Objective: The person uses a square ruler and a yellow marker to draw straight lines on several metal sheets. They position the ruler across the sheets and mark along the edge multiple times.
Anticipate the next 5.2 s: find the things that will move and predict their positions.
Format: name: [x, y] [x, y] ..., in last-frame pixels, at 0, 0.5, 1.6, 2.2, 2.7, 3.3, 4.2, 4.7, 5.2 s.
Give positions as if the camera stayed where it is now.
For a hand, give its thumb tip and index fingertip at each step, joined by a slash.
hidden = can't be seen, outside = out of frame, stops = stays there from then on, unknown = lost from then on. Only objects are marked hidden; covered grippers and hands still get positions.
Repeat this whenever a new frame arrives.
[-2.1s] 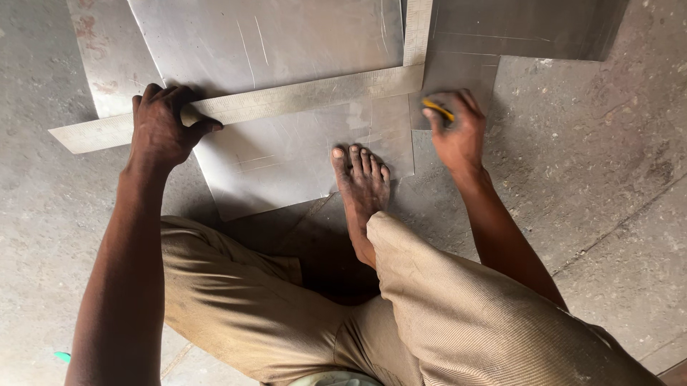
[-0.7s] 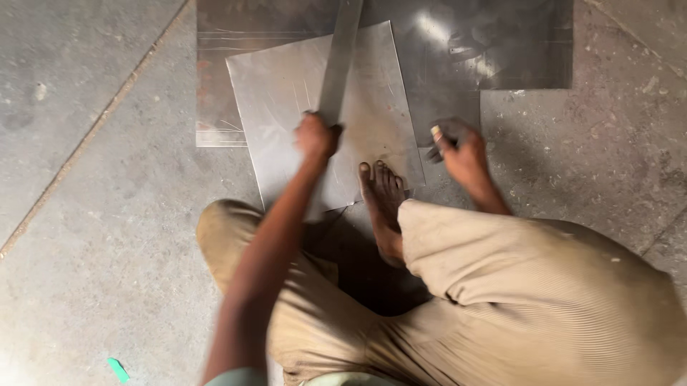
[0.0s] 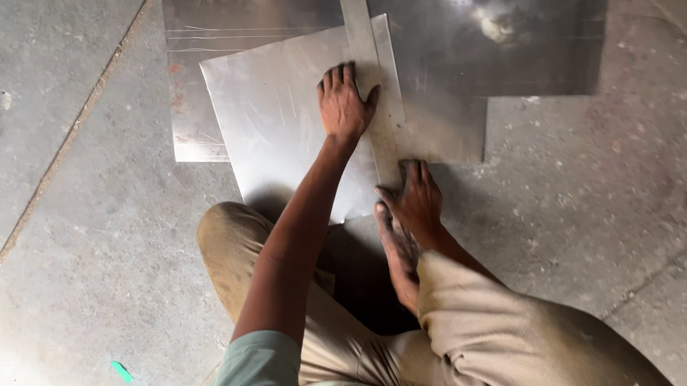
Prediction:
steel L-shaped square ruler: [367, 70] [372, 80] [367, 80] [368, 74] [369, 72] [283, 125] [281, 157] [284, 157] [287, 159]
yellow marker: hidden hidden [397, 39] [407, 119] [414, 175] [449, 152] [436, 139] [330, 163] [331, 163]
left hand: [379, 87]/[348, 63] [392, 104]/[368, 62] [382, 96]/[357, 57] [376, 87]/[357, 49] [371, 137]/[363, 133] [239, 186]/[229, 156] [262, 175]/[246, 160] stops
right hand: [374, 191]/[405, 166] [378, 192]/[402, 169] [395, 48]/[399, 34] [396, 136]/[399, 125] [416, 176]/[418, 173] [450, 152]/[446, 140] [427, 141]/[432, 130] [328, 168]/[327, 157] [335, 166]/[335, 160]

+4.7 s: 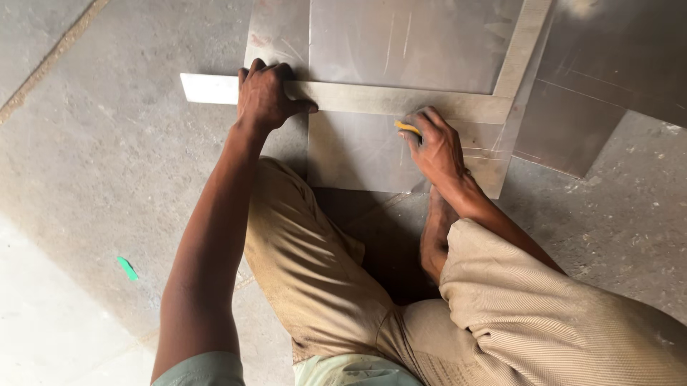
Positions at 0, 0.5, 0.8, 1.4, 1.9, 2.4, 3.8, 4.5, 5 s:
steel L-shaped square ruler: [349, 99] [351, 102] [349, 98] [350, 97] [338, 92] [355, 8] [373, 33] [372, 18] [379, 17]
yellow marker: [407, 128] [404, 125] [397, 153] [389, 117] [417, 105] [448, 92] [423, 146] outside [434, 75]
small light square metal sheet: [416, 75] [416, 75] [416, 75] [416, 75] [411, 82] [419, 33] [405, 48] stops
left hand: [313, 112]/[292, 81] [318, 116]/[295, 83] [317, 113]/[294, 79] [319, 112]/[296, 79] [312, 109]/[281, 91] [386, 81]/[346, 78] [393, 37]/outside [394, 30]/outside [388, 22]/outside
right hand: [402, 132]/[407, 119] [407, 130]/[410, 123] [396, 150]/[401, 144] [392, 123]/[396, 120] [482, 147]/[488, 119] [448, 92]/[467, 78] [395, 170]/[423, 133] [431, 1]/outside [404, 9]/outside

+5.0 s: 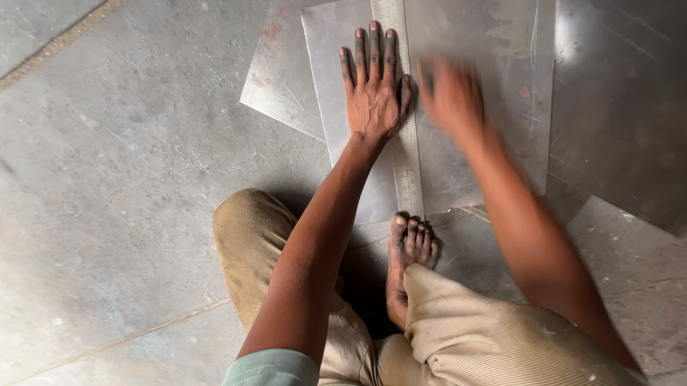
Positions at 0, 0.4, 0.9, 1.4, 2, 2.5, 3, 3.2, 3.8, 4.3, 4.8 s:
steel L-shaped square ruler: [398, 75] [396, 76] [380, 75] [380, 77] [384, 79] [384, 83] [386, 76] [384, 81] [387, 76] [373, 70] [336, 41]
yellow marker: [441, 131] [437, 179] [413, 195] [410, 197] [411, 197] [410, 198] [413, 197] [438, 140] [417, 116] [521, 168] hidden
left hand: [407, 80]/[388, 32] [411, 81]/[383, 32] [397, 85]/[369, 37] [398, 88]/[372, 38] [397, 89]/[376, 38] [400, 88]/[377, 39] [400, 86]/[376, 33] [399, 88]/[375, 35] [393, 87]/[379, 39] [390, 87]/[372, 40] [344, 141]/[341, 107]
right hand: [420, 73]/[433, 59] [441, 192]/[442, 173] [386, 214]/[416, 185] [386, 216]/[414, 186] [384, 218]/[414, 187] [385, 218]/[415, 189] [393, 214]/[414, 188] [442, 150]/[448, 134] [421, 131]/[433, 113] [527, 180]/[527, 162] outside

